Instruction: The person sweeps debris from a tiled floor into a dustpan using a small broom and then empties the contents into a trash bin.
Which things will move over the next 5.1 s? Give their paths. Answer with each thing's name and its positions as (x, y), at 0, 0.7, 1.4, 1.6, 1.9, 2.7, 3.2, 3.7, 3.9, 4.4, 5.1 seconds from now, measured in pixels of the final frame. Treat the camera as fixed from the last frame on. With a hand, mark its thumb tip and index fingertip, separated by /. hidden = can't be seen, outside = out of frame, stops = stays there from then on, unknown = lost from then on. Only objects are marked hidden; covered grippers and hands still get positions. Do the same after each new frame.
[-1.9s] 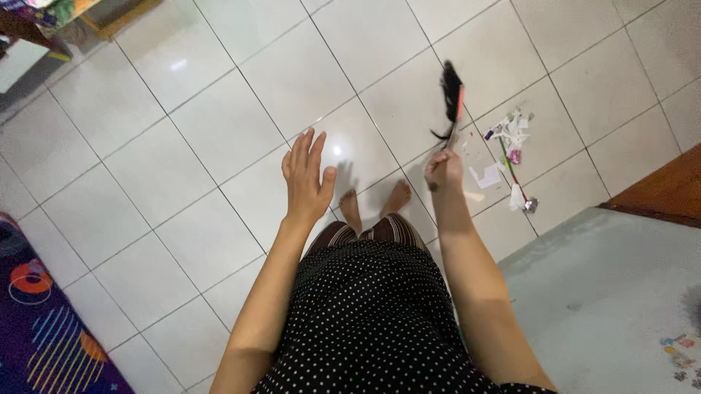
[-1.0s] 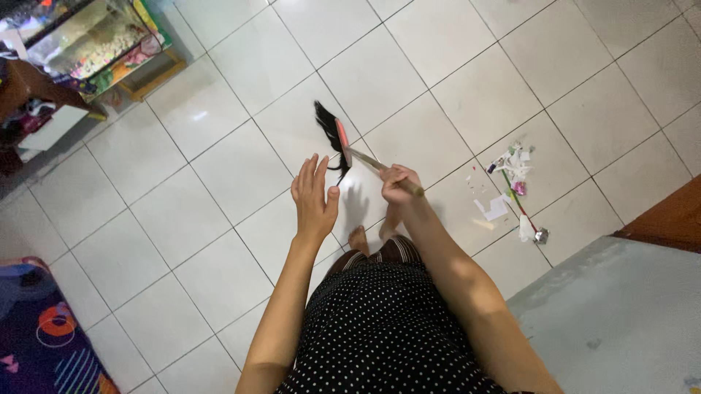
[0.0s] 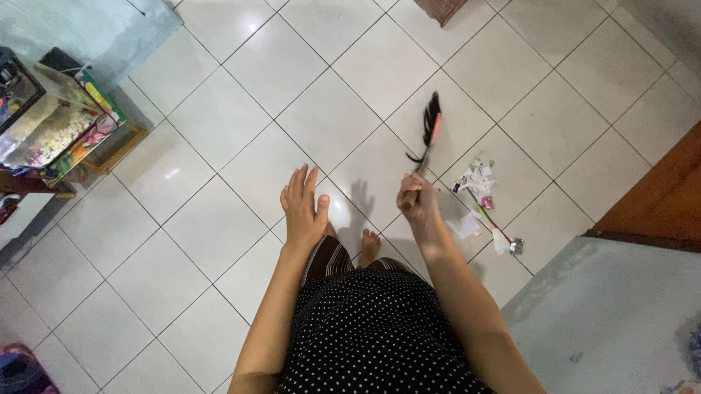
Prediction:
black-bristled broom with wooden handle: (428, 151) (313, 111) (415, 99) (427, 92) (383, 59) (355, 19) (453, 30) (474, 33) outside outside outside
left hand: (327, 194)/(316, 168) (297, 95)/(287, 72) (311, 32)/(312, 13) (305, 27)/(307, 6) (292, 14)/outside outside outside outside outside outside outside
right hand: (413, 170)/(417, 178) (354, 120)/(333, 122) (448, 122)/(433, 118) (430, 108)/(433, 114) (372, 92)/(369, 91) (393, 42)/(379, 42) (483, 67)/(472, 59) (450, 54)/(448, 52) (433, 30)/(431, 25) (425, 37)/(419, 25) (393, 8)/(391, 6)

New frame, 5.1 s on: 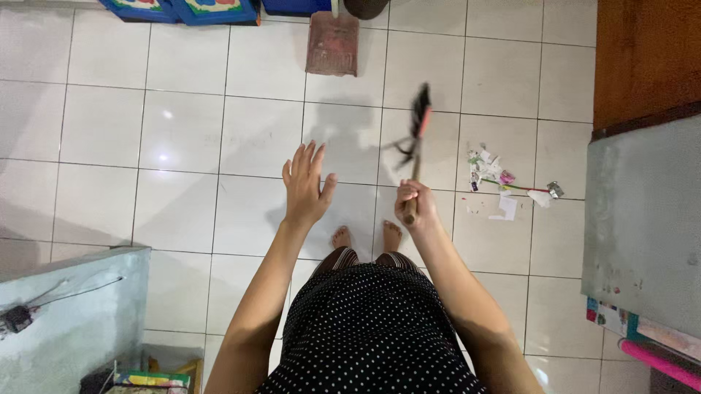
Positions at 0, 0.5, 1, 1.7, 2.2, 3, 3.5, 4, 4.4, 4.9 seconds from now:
black-bristled broom with wooden handle: (418, 151) (322, 161) (375, 134) (412, 48) (375, 40) (442, 28) outside (429, 35) outside outside
left hand: (335, 173)/(324, 147) (299, 179)/(288, 151) (286, 162)/(277, 137) (311, 54)/(302, 32) (341, 4)/outside outside outside outside outside outside
right hand: (407, 181)/(406, 182) (360, 167)/(346, 168) (426, 152)/(412, 149) (418, 82)/(415, 80) (424, 60)/(414, 60) (420, 54)/(420, 53) (384, 29)/(378, 27) (401, 52)/(399, 51) (379, 1)/outside (393, 16)/(388, 14)

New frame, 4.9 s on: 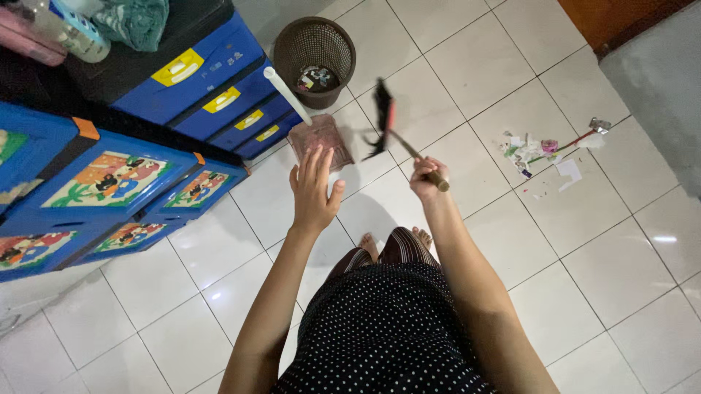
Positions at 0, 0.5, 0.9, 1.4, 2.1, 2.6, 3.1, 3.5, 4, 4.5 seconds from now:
black-bristled broom with wooden handle: (399, 139) (427, 100) (366, 77) (421, 46) outside outside outside outside outside outside
left hand: (342, 179)/(329, 151) (340, 138)/(328, 110) (345, 79)/(330, 51) (330, 42)/(313, 17) (266, 2)/outside outside outside outside outside outside
right hand: (425, 156)/(419, 157) (422, 138)/(417, 137) (400, 98)/(392, 98) (441, 67)/(435, 69) outside outside outside outside outside outside

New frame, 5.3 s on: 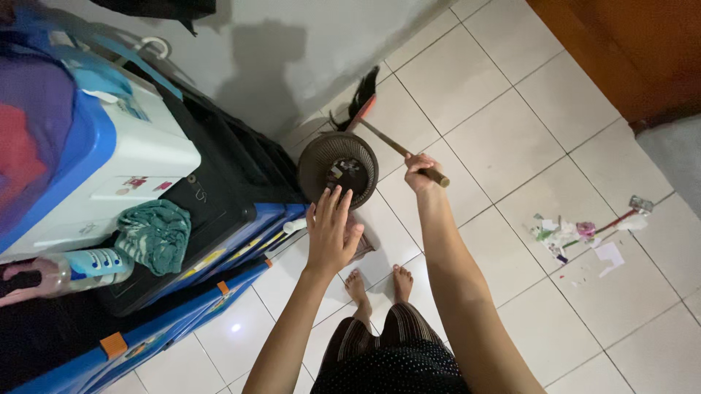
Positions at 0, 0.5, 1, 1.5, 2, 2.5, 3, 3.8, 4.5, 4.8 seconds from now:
black-bristled broom with wooden handle: (372, 129) (454, 172) (457, 225) (387, 226) (465, 237) (507, 294) (415, 273) (541, 326) (457, 296) (456, 283)
left hand: (360, 224)/(348, 193) (379, 244)/(369, 210) (370, 272)/(363, 236) (364, 299)/(359, 261) (377, 316)/(374, 275) (417, 329)/(414, 288) (422, 335)/(414, 292) (451, 348)/(446, 307) (475, 360)/(466, 317) (476, 357)/(467, 312)
right hand: (422, 154)/(409, 152) (489, 206)/(478, 200) (449, 272)/(444, 274) (434, 261)/(422, 256) (506, 284)/(490, 274) (501, 330)/(494, 326) (466, 310)/(453, 306) (533, 352)/(527, 352) (486, 321)/(477, 322) (505, 312)/(493, 310)

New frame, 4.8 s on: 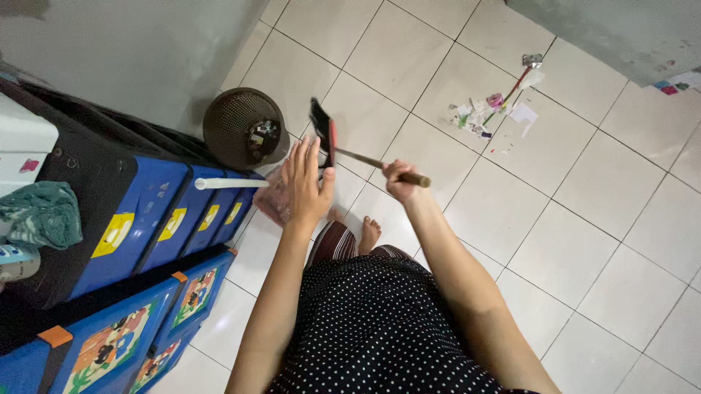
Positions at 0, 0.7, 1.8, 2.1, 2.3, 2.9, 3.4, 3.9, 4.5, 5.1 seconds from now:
black-bristled broom with wooden handle: (348, 154) (386, 79) (338, 45) (350, 24) (302, 5) (218, 33) outside outside outside (228, 18)
left hand: (331, 167)/(316, 139) (294, 100)/(276, 74) (244, 34)/(230, 11) (239, 37)/(225, 14) (230, 37)/(213, 14) (192, 22)/outside (205, 3)/outside (233, 1)/outside (231, 21)/outside (213, 4)/outside
right hand: (398, 160)/(387, 163) (392, 107)/(390, 111) (387, 54)/(373, 57) (362, 51)/(357, 53) (332, 41)/(327, 45) (263, 24)/(261, 37) outside outside (317, 4)/(310, 6) (285, 13)/(274, 21)

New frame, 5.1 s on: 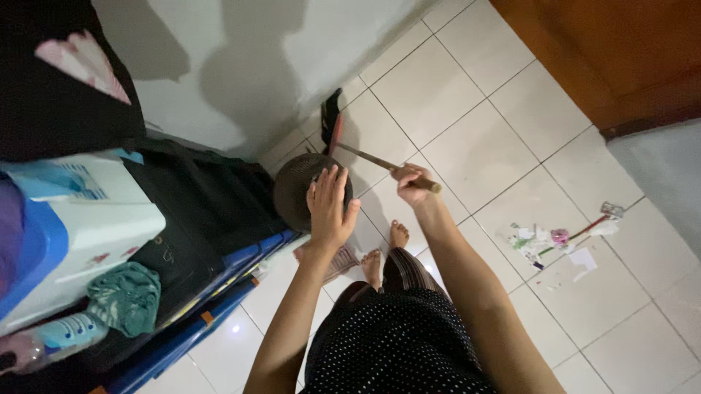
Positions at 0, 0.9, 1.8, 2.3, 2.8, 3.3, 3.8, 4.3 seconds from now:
black-bristled broom with wooden handle: (350, 150) (466, 135) (515, 242) (437, 236) (466, 251) (516, 233) (448, 172) (447, 165)
left hand: (357, 198)/(343, 169) (397, 200)/(389, 170) (425, 267)/(421, 232) (425, 280)/(424, 245) (424, 272)/(421, 237) (422, 253)/(417, 217) (427, 206)/(420, 174) (446, 183)/(437, 152)
right hand: (406, 165)/(393, 167) (505, 178)/(491, 172) (503, 253)/(506, 259) (468, 269)/(460, 268) (508, 287)/(495, 278) (484, 241)/(487, 246) (471, 202)/(467, 202) (499, 190)/(485, 186)

